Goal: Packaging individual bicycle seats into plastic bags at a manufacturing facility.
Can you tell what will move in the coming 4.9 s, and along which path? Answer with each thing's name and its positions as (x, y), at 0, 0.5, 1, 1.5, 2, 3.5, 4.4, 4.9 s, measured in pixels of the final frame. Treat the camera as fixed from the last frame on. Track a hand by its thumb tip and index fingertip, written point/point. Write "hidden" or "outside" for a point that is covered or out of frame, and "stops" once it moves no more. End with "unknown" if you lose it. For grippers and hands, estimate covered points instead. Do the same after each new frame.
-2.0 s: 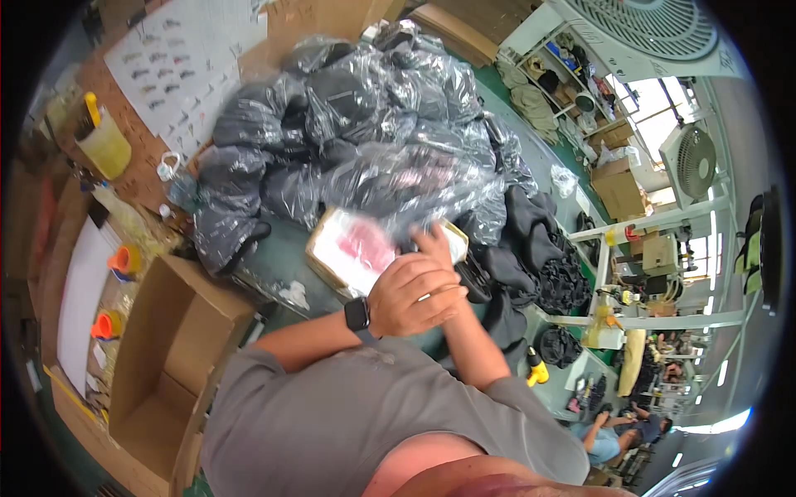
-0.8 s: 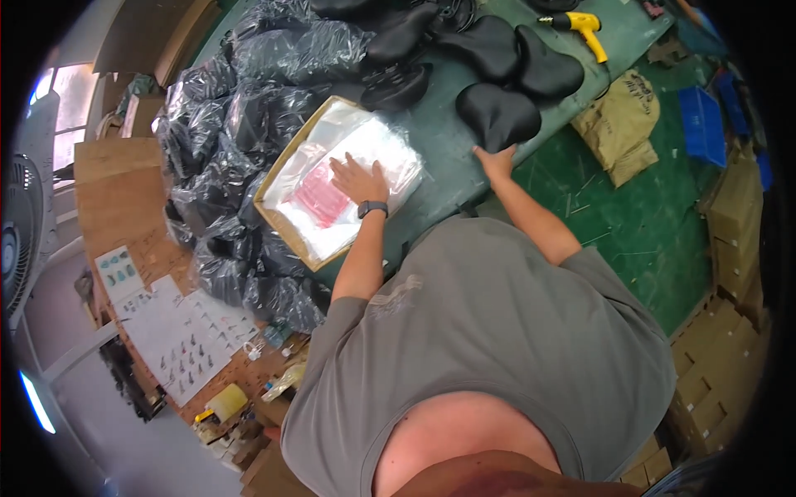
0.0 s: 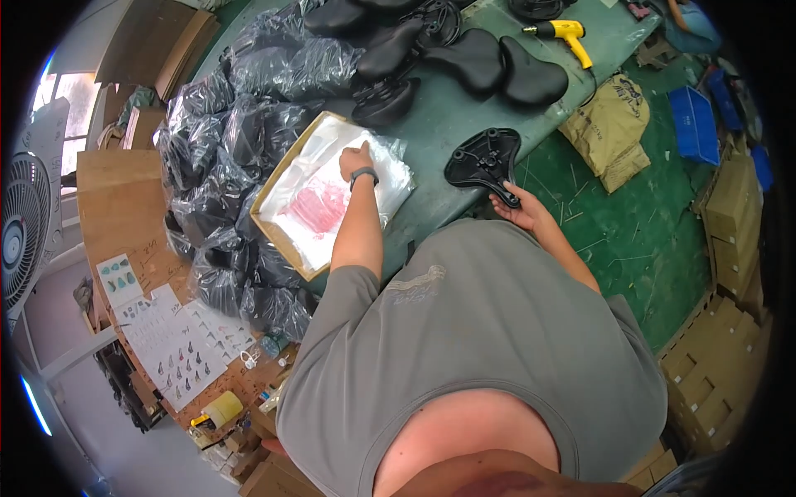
black bicycle seat: (485, 162) (441, 135) (375, 163) (370, 196) (368, 166) (167, 166) hidden hidden
black bicycle seat: (388, 52) (388, 52) (388, 52) (388, 52) (388, 52) (388, 52) (387, 56) (423, 57)
clear plastic bag with red print: (336, 193) (336, 198) (375, 231) (327, 212) (345, 171) (165, 166) hidden hidden
left hand: (363, 144)/(356, 153) (367, 191)/(368, 187) (340, 256)/(341, 250) (297, 238)/(298, 231) (358, 222)/(336, 225) (392, 240)/(385, 229) (365, 175)/(367, 181) (352, 189)/(355, 183)
right hand: (506, 181)/(496, 190) (461, 166)/(447, 167) (413, 183)/(404, 196) (409, 224)/(376, 189) (401, 197)/(393, 183) (438, 174)/(435, 173) (431, 61)/(417, 38) (461, 75)/(459, 85)

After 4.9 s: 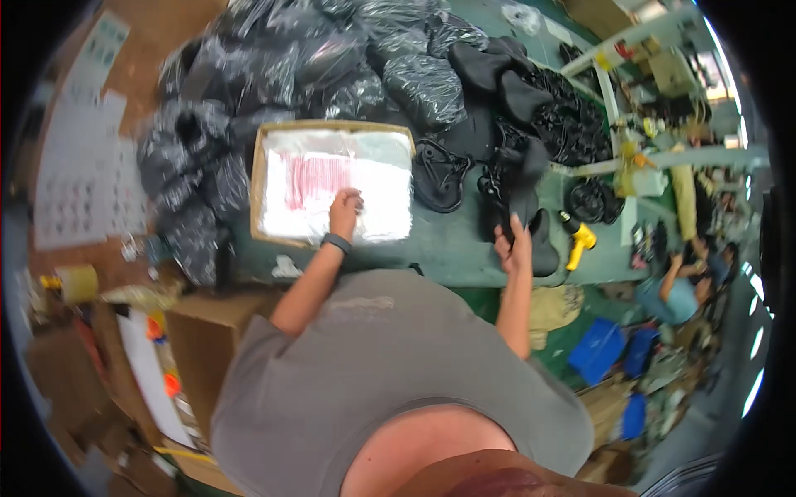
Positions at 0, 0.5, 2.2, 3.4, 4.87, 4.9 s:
black bicycle seat: (512, 184) (404, 196) (249, 185) hidden hidden hidden
black bicycle seat: (439, 174) (439, 174) (439, 174) (439, 174) (449, 228) (447, 229)
clear plastic bag with red print: (336, 189) (337, 191) (260, 174) hidden hidden hidden
left hand: (354, 196)/(360, 194) (353, 186)/(357, 189) (312, 261)/(310, 249) (389, 206)/(376, 206) (326, 208)/(294, 200) (325, 208)/(290, 201)
right hand: (514, 216)/(503, 217) (406, 221)/(427, 199) (308, 190)/(310, 172) (473, 290)/(479, 284) (440, 262)/(475, 234) (439, 263)/(475, 233)

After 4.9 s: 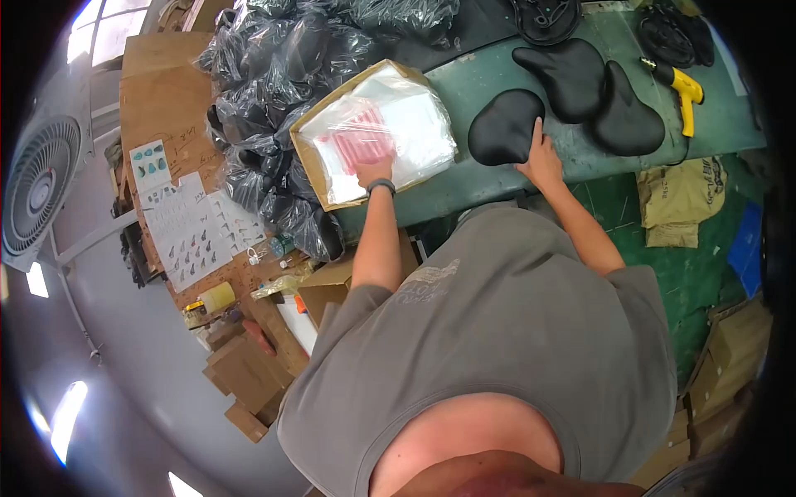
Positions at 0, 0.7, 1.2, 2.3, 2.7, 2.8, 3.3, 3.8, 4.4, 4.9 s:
black bicycle seat: (506, 127) (538, 166) (536, 141) (294, 193) (307, 183) (327, 183) (337, 181) (263, 183) hidden hidden
clear plastic bag with red print: (374, 134) (384, 136) (390, 128) (306, 230) (274, 212) (298, 207) (297, 204) (268, 170) hidden hidden
clear plastic bag with red print: hidden hidden hidden hidden hidden hidden hidden hidden (350, 158) (376, 136)
left hand: (389, 155)/(357, 163) (414, 103)/(407, 109) (418, 112)/(420, 114) (275, 224)/(282, 224) (291, 210)/(287, 210) (328, 217)/(324, 216) (311, 217)/(301, 214) (310, 268)/(301, 266) (373, 245)/(369, 238) (430, 157)/(427, 153)
right hand: (519, 166)/(544, 119) (566, 186)/(544, 194) (554, 148)/(540, 157) (346, 208)/(341, 179) (376, 201)/(355, 170) (382, 195)/(370, 167) (382, 200)/(383, 172) (291, 173)/(294, 166) (353, 195)/(351, 189) (564, 163)/(583, 148)

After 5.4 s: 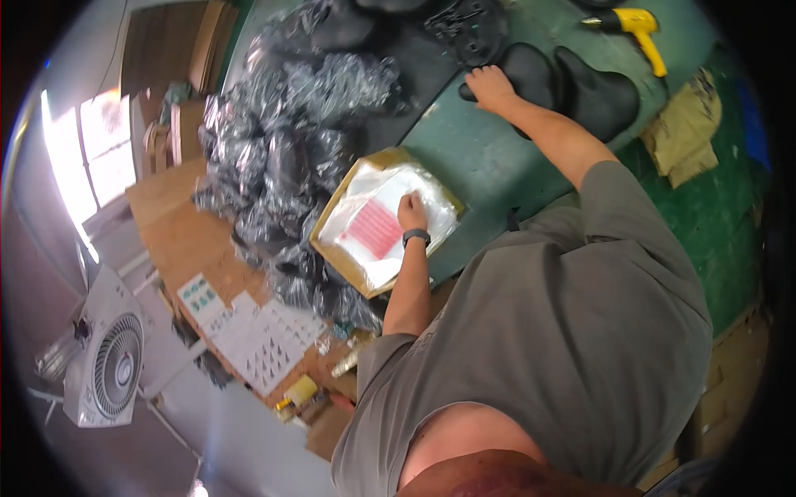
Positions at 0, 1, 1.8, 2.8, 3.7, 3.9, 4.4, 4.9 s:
black bicycle seat: (520, 77) (433, 170) (364, 213) (314, 285) (343, 285) (356, 292) (222, 301) hidden
clear plastic bag with red print: (386, 221) (384, 220) (387, 228) (317, 336) (313, 317) (336, 332) (217, 272) hidden
left hand: (415, 191)/(417, 198) (406, 199)/(412, 198) (341, 229)/(349, 228) (271, 355)/(277, 343) (333, 332)/(324, 336) (327, 334)/(318, 336) (365, 355)/(356, 354) (406, 317)/(391, 306)
right hand: (482, 105)/(475, 85) (465, 201)/(467, 154) (401, 228)/(391, 192) (361, 297)/(335, 283) (379, 298)/(365, 278) (390, 307)/(370, 281) (239, 283)/(244, 277) (431, 270)/(431, 266)

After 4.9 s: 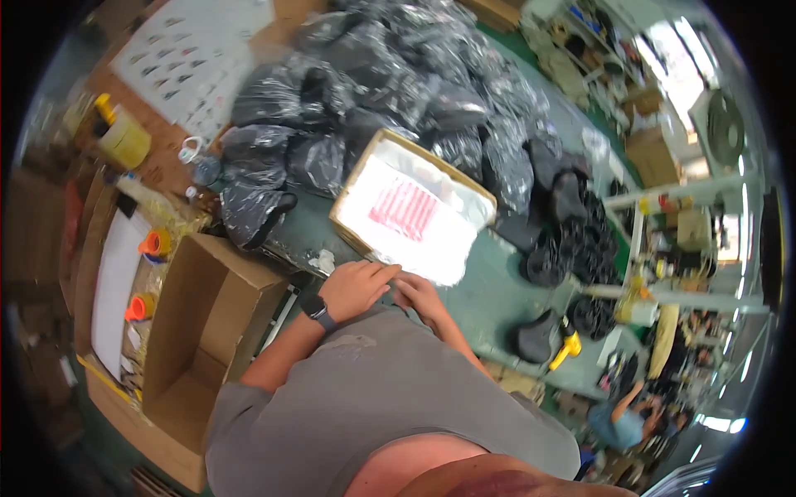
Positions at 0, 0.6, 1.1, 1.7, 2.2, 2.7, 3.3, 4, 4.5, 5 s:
black bicycle seat: (539, 338) (537, 327) (528, 308) (500, 310) (499, 295) (441, 218) (403, 213) (401, 217) (444, 204) (369, 93)
clear plastic bag with red print: (408, 214) (390, 206) (378, 204) (388, 205) (389, 200) (398, 232) (343, 180) (390, 218) (438, 185) (372, 89)
left hand: (386, 290)/(398, 268) (441, 241)/(429, 233) (412, 228)/(407, 231) (425, 226)/(419, 230) (419, 216)/(418, 216) (382, 230)/(390, 229) (334, 211)/(337, 216) (446, 251)/(452, 244) (413, 203)/(412, 198) (422, 252)/(423, 238)
right hand: (400, 282)/(393, 278) (534, 331)/(554, 342) (508, 302)/(522, 288) (494, 326)/(489, 328) (488, 316)/(478, 315) (444, 262)/(425, 251) (417, 269)/(435, 233) (421, 273)/(433, 245) (438, 246)/(461, 224) (402, 137)/(402, 122)

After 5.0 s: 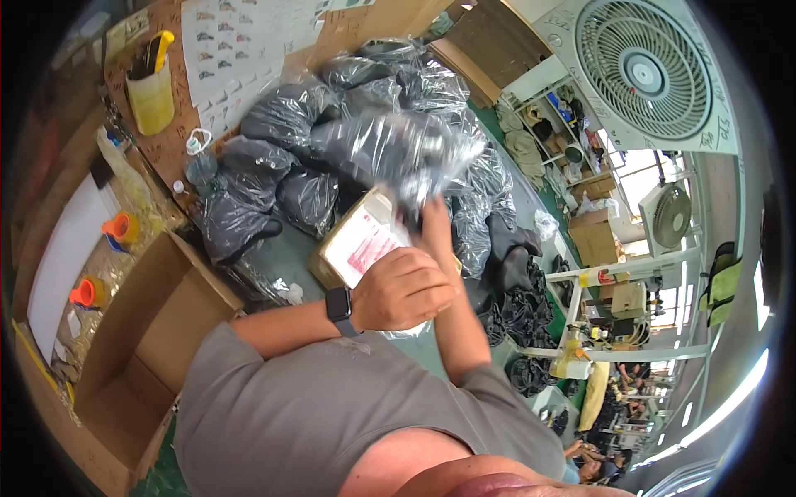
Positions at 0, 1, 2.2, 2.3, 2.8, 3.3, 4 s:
black bicycle seat: (493, 323) (493, 323) (442, 375) (438, 376) (458, 363) (468, 340) (432, 296)
clear plastic bag with red print: hidden (394, 272) (394, 272) (394, 272) (388, 272) (402, 287) (363, 303)
left hand: (444, 300)/(455, 289) (389, 314)/(393, 288) (399, 296)/(400, 270) (393, 308)/(397, 283) (386, 312)/(382, 300) (408, 305)/(406, 307) (347, 260)/(352, 266)
right hand: (414, 198)/(416, 185) (431, 388)/(439, 387) (442, 396)/(436, 394) (425, 398)/(441, 394) (446, 381)/(461, 381) (451, 375)/(449, 359) (431, 346)/(427, 323)

